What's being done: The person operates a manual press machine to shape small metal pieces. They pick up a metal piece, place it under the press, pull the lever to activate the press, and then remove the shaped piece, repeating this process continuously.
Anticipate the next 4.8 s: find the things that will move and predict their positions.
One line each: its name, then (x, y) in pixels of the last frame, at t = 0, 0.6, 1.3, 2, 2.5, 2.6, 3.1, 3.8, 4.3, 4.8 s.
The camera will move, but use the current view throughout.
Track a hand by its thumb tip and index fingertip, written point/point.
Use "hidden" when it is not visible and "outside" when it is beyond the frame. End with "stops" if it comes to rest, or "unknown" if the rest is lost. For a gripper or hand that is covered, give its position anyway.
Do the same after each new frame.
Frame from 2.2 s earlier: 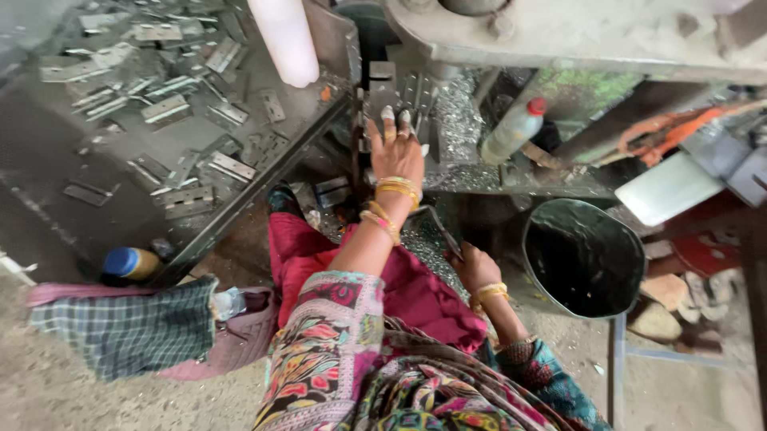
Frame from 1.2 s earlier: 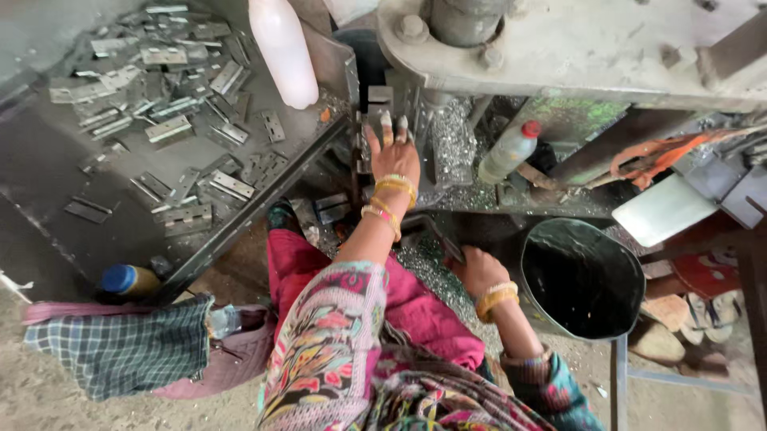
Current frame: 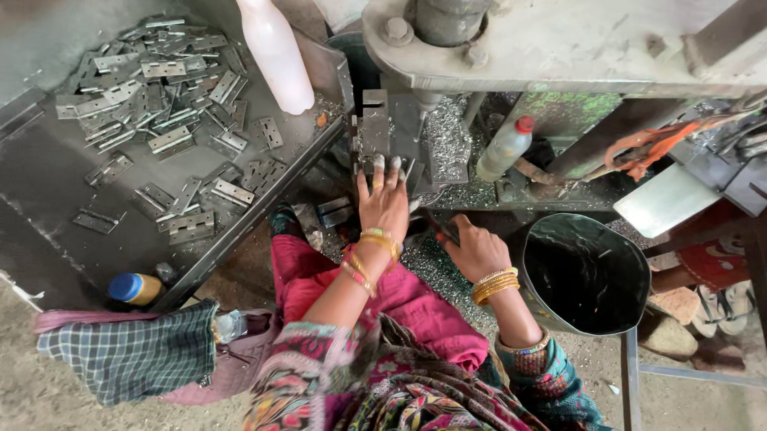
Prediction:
metal press lever handle: (441, 229) (441, 256) (438, 252) (438, 247) (443, 250) (441, 253) (447, 249) (439, 234) (442, 254) (437, 245)
steel hinge: (232, 193) (232, 193) (232, 193) (232, 193) (232, 193) (232, 193) (237, 183) (395, 154) hidden hidden
left hand: (412, 194)/(400, 171) (407, 167)/(396, 153) (398, 160)/(393, 140) (399, 158)/(393, 141) (361, 161)/(357, 141) (319, 166)/(309, 148) (270, 182)/(256, 174) (413, 180)/(398, 157) (402, 170)/(398, 156) (396, 164)/(393, 152)
right hand: (442, 238)/(456, 223) (439, 275)/(452, 273) (440, 271)/(452, 269) (440, 269)/(451, 266) (452, 278)/(461, 268) (452, 277)/(459, 272) (449, 273)/(462, 268) (441, 256)/(462, 251) (444, 268)/(458, 266) (440, 268)/(452, 267)

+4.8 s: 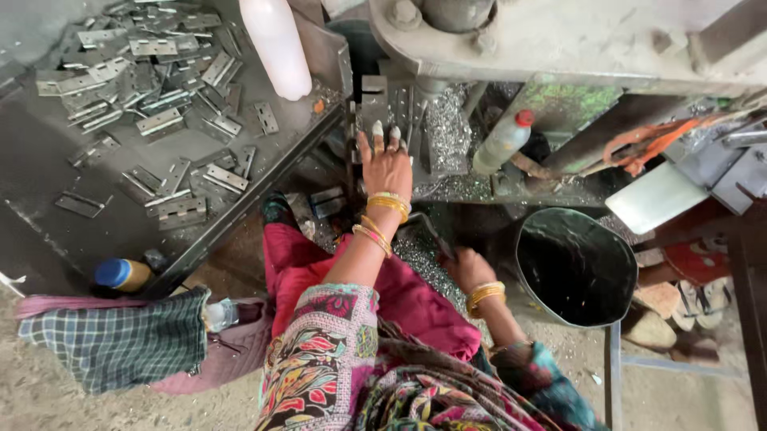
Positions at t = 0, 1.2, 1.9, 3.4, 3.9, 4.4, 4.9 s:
metal press lever handle: (439, 241) (442, 236) (446, 232) (443, 240) (445, 245) (449, 248) (424, 216)
steel hinge: (225, 178) (225, 178) (225, 178) (225, 178) (225, 178) (232, 163) (349, 182)
left hand: (401, 157)/(399, 145) (417, 174)/(403, 157) (422, 189)/(403, 167) (403, 143)/(398, 126) (309, 153)/(302, 138) (265, 164)/(256, 152) (347, 185)/(352, 167)
right hand: (441, 265)/(452, 264) (450, 242)/(465, 232) (442, 240)/(459, 229) (444, 261)/(455, 261) (455, 269)/(460, 260) (451, 272)/(462, 267) (420, 225)/(430, 197)

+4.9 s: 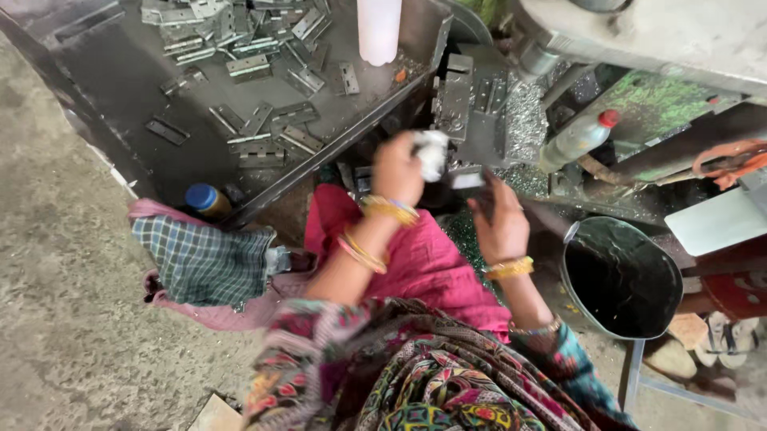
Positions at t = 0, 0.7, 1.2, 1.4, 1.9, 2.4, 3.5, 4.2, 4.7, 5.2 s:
metal press lever handle: (491, 198) (541, 208) (541, 208) (541, 208) (541, 208) (541, 208) (541, 208) (541, 208) (541, 208) (514, 197)
steel hinge: (429, 148) (409, 204) (460, 193) (466, 195) (474, 190) (466, 197) (491, 187) (478, 195) (478, 206) (476, 159)
left hand: (412, 154)/(421, 136) (410, 200)/(411, 193) (449, 193)/(452, 189) (463, 194)/(461, 199) (454, 189)/(454, 196) (448, 190)/(452, 196) (474, 201)/(481, 184) (477, 213)/(468, 197) (469, 205)/(465, 204) (469, 188)/(473, 163)
right hand: (476, 207)/(494, 180) (422, 220)/(421, 195) (467, 215)/(460, 192) (463, 214)/(462, 191) (482, 205)/(475, 182) (458, 217)/(470, 176) (483, 222)/(500, 175) (477, 237)/(482, 180) (484, 231)/(494, 174) (507, 196)/(532, 163)

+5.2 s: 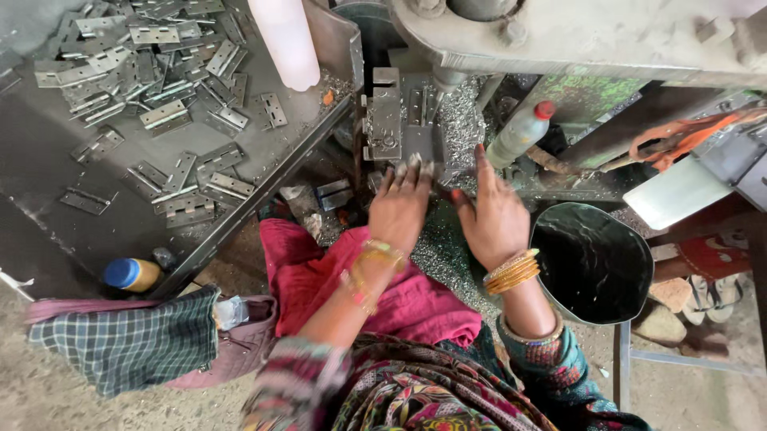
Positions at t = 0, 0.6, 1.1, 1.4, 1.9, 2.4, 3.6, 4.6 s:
metal press lever handle: (463, 195) (456, 229) (447, 235) (437, 226) (450, 203) (454, 203) (440, 178) (440, 178)
left hand: (420, 191)/(421, 165) (427, 146)/(410, 123) (415, 139)/(408, 123) (405, 148)/(397, 139) (396, 151)/(391, 143) (390, 150)/(389, 141) (379, 146)/(381, 132) (382, 143)/(382, 131)
right hand: (456, 195)/(474, 158) (460, 250)/(472, 233) (448, 252)/(459, 253) (440, 245)/(454, 246) (449, 223)/(463, 218) (459, 241)/(470, 221) (742, 283)/outside outside

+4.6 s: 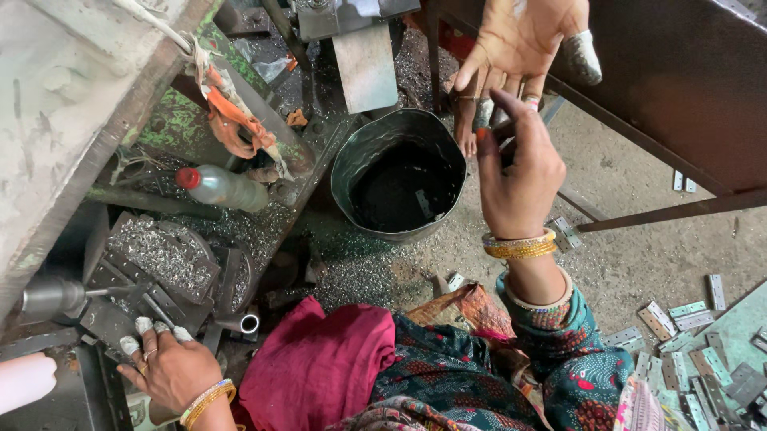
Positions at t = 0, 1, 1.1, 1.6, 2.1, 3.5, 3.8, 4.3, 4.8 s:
metal press lever handle: (232, 322) (232, 322) (232, 322) (232, 322) (232, 322) (232, 322) (232, 322) (232, 322) (253, 305)
right hand: (485, 131)/(498, 95) (503, 95)/(509, 89) (504, 93)/(509, 88) (506, 87)/(511, 87) (504, 88)/(509, 86) (528, 95)/(529, 96) (488, 141)/(482, 134) (391, 227)/(391, 216) (253, 328)/(250, 303)

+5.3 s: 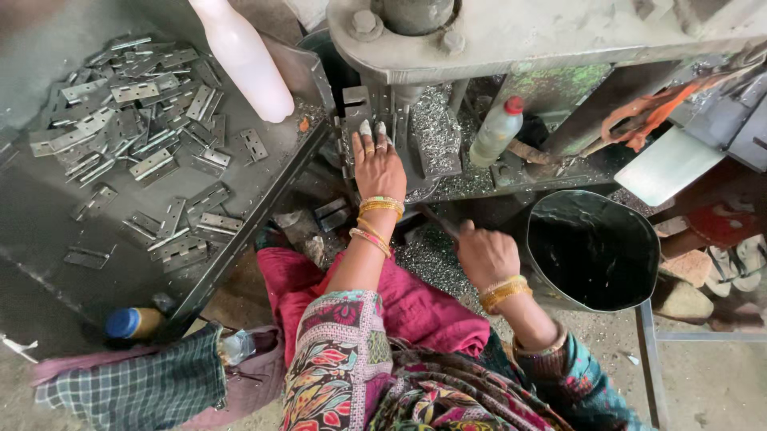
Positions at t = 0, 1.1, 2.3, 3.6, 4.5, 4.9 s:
metal press lever handle: (443, 223) (429, 240) (412, 199) (444, 236) (447, 232) (431, 228)
left hand: (390, 155)/(383, 140) (386, 142)/(381, 127) (393, 182)/(381, 163) (387, 153)/(385, 143) (300, 155)/(286, 138) (254, 165)/(251, 165)
right hand: (462, 244)/(468, 239) (436, 262)/(451, 259) (426, 203)/(441, 199) (451, 265)/(461, 262) (454, 237)/(469, 225) (439, 229)/(455, 224)

